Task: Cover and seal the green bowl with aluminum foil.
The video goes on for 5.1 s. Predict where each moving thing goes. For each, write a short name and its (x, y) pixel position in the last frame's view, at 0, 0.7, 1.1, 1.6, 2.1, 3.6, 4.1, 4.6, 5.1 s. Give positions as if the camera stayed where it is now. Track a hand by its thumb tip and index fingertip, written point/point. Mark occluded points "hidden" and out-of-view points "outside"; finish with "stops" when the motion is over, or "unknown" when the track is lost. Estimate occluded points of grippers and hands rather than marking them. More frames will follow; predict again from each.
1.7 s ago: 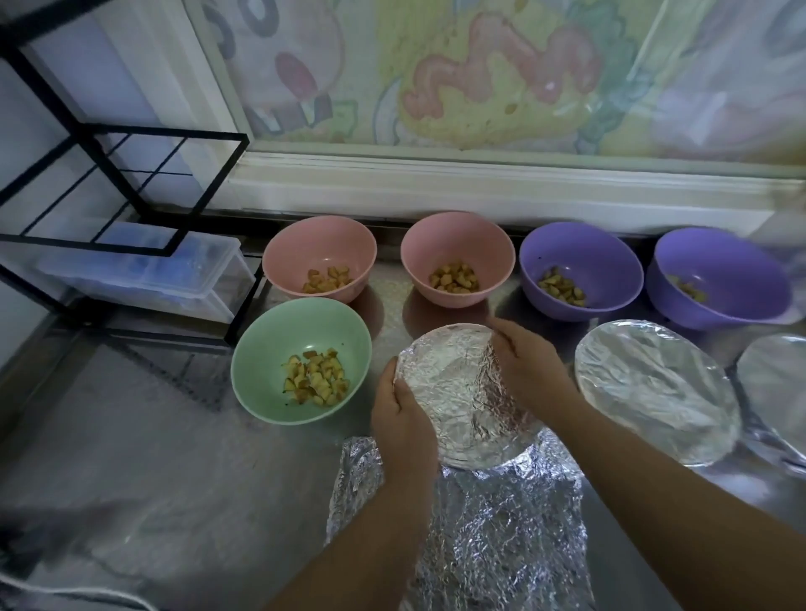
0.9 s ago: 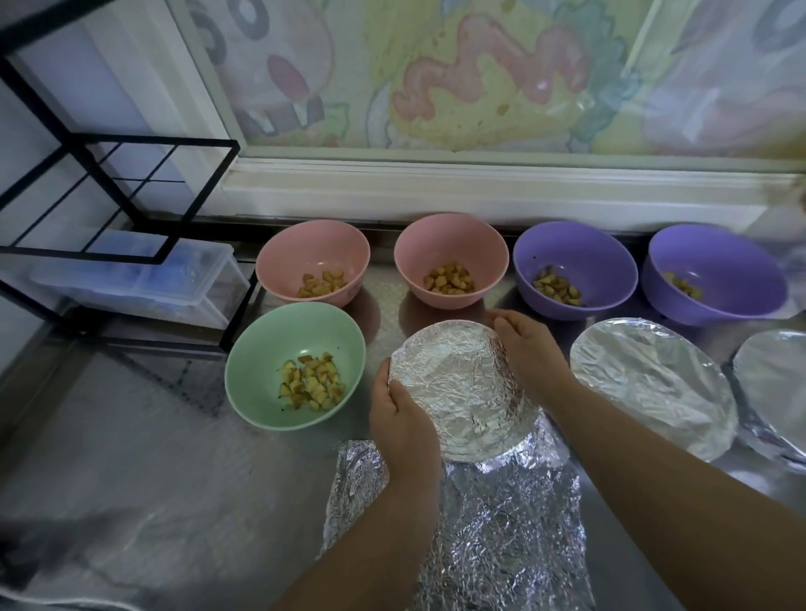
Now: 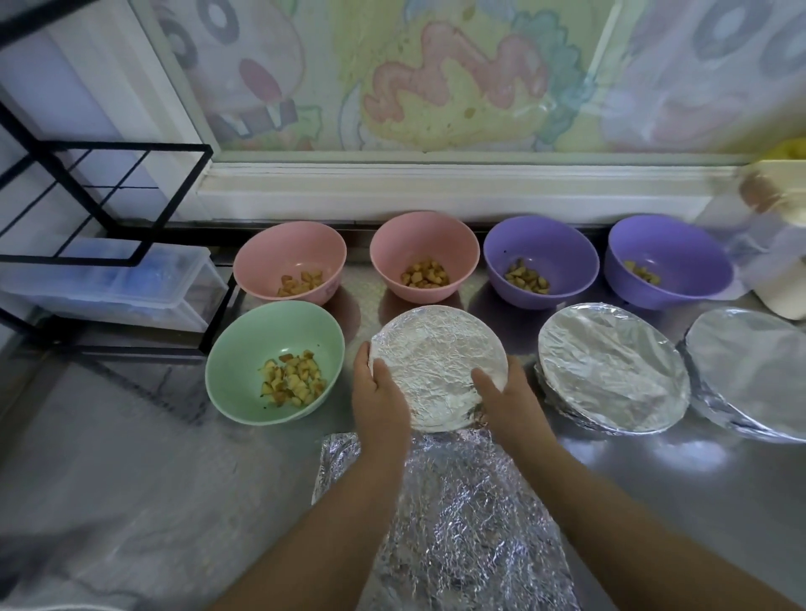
foil-covered bowl: (438, 369) (440, 371) (446, 363) (449, 358) (448, 361) (448, 361) (449, 360) (446, 354) (441, 352)
left hand: (377, 361)/(363, 339) (487, 436)/(420, 360) (459, 434)/(426, 342) (415, 427)/(402, 405) (438, 436)/(430, 414) (450, 425)/(458, 412) (405, 380)/(406, 376) (381, 354)/(399, 364) (379, 381)/(388, 381)
right hand: (475, 371)/(490, 355) (412, 342)/(431, 300) (429, 331)/(464, 301) (406, 382)/(423, 291) (397, 391)/(421, 297) (393, 392)/(424, 298) (393, 391)/(426, 298) (391, 351)/(452, 294) (408, 399)/(404, 298)

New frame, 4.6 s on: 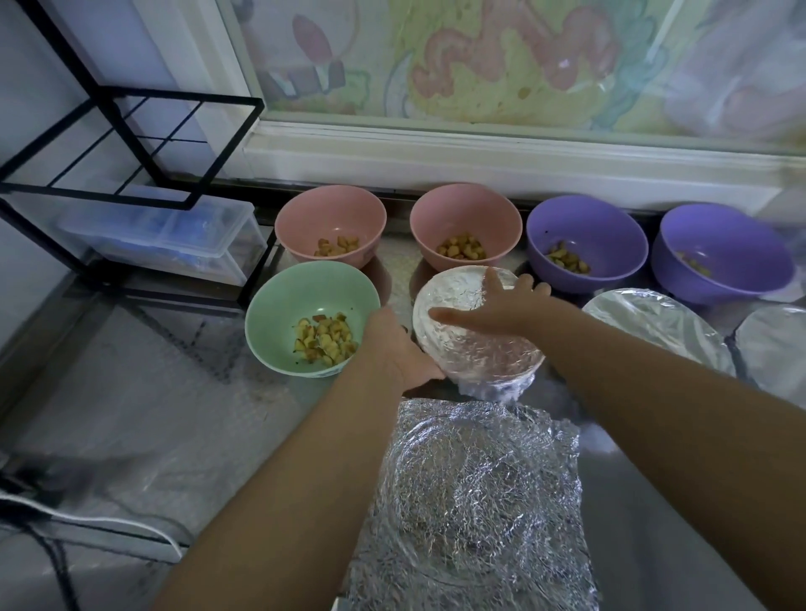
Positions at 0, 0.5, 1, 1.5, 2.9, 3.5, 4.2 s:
left hand: (414, 322)/(429, 334) (410, 348)/(419, 348) (441, 386)/(444, 384) (446, 389)/(441, 375) (445, 383)/(439, 336) (442, 388)/(431, 372) (448, 388)/(446, 383)
right hand: (427, 317)/(489, 270) (439, 367)/(441, 269) (434, 368)/(435, 271) (437, 369)/(437, 272) (434, 367)/(437, 270) (428, 361)/(457, 266) (428, 362)/(456, 272)

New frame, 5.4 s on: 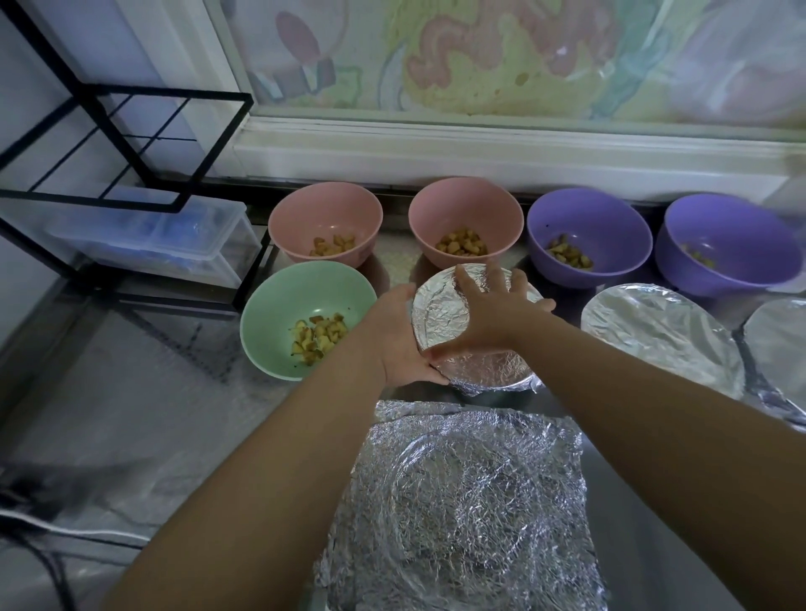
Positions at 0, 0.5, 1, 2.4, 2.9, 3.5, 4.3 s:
left hand: (425, 297)/(467, 317) (427, 283)/(462, 314) (425, 349)/(440, 339) (440, 403)/(445, 379) (435, 374)/(434, 374) (429, 371)/(440, 351) (437, 295)/(470, 319)
right hand: (425, 363)/(458, 269) (424, 362)/(458, 269) (446, 357)/(473, 277) (436, 367)/(476, 274) stops

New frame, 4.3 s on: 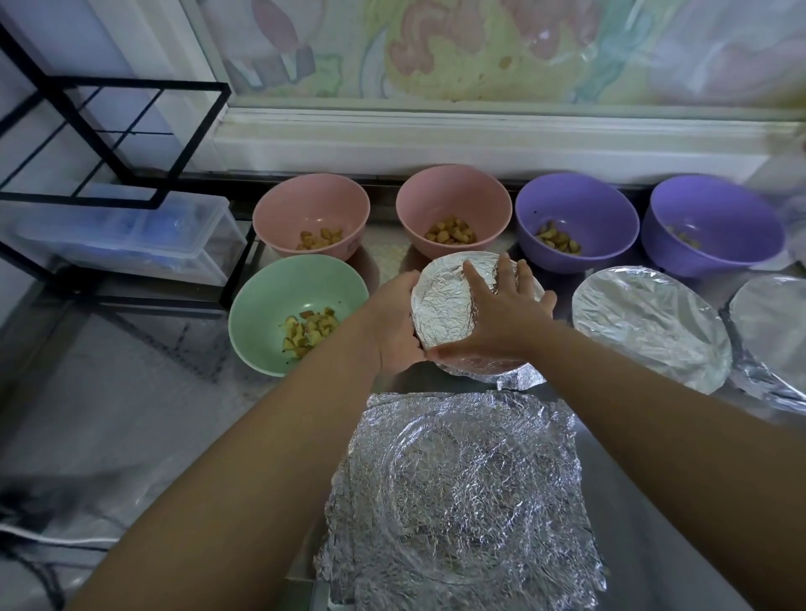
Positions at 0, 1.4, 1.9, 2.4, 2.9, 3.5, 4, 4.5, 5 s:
foil-covered bowl: (477, 315) (469, 311) (469, 311) (470, 312) (470, 317) (472, 324) (477, 330) (467, 325) (463, 322)
left hand: (428, 285)/(463, 308) (401, 300)/(436, 316) (383, 271)/(449, 291) (387, 258)/(427, 288) (405, 264)/(453, 293) (424, 257)/(421, 292) (420, 257)/(424, 284) (400, 256)/(415, 268) (419, 370)/(427, 384)
right hand: (428, 359)/(468, 262) (416, 334)/(461, 245) (413, 333)/(464, 243) (413, 334)/(464, 244) (411, 334)/(460, 249) (420, 317)/(464, 250) (429, 289)/(460, 260) (424, 316)/(464, 248) (402, 347)/(427, 261)

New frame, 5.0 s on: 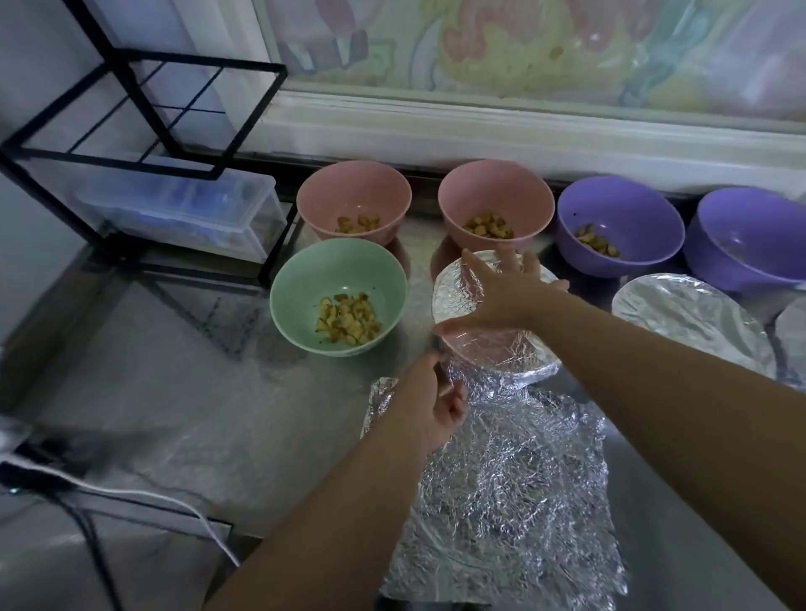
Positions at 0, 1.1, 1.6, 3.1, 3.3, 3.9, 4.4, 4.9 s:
left hand: (450, 360)/(457, 374) (463, 377)/(462, 371) (456, 366)/(455, 361) (440, 268)/(480, 295) (450, 265)/(485, 289) (438, 257)/(458, 288) (436, 340)/(435, 330) (449, 370)/(456, 366)

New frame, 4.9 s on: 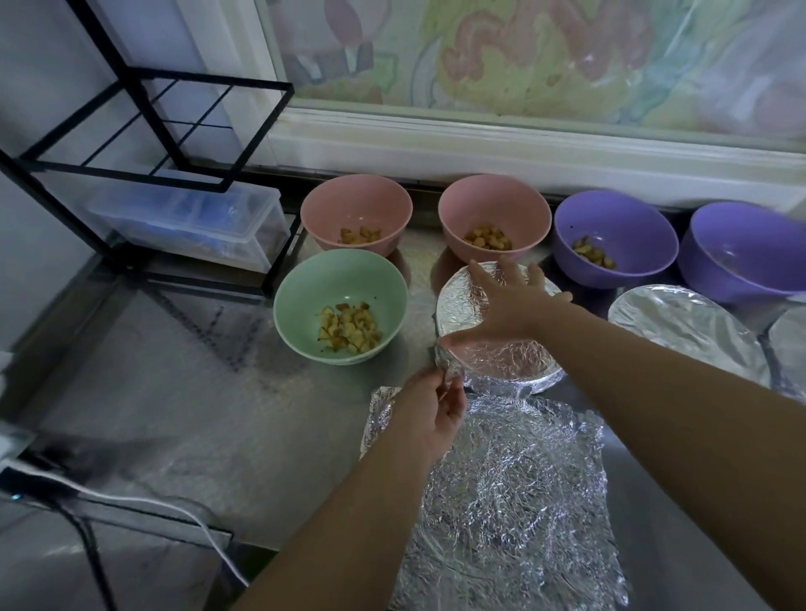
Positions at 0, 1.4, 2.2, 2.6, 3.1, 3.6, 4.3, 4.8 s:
left hand: (449, 380)/(455, 375) (461, 372)/(464, 362) (433, 302)/(479, 331) (432, 297)/(459, 320) (435, 312)/(463, 351) (445, 311)/(474, 311) (437, 331)/(448, 333) (459, 397)/(460, 373)

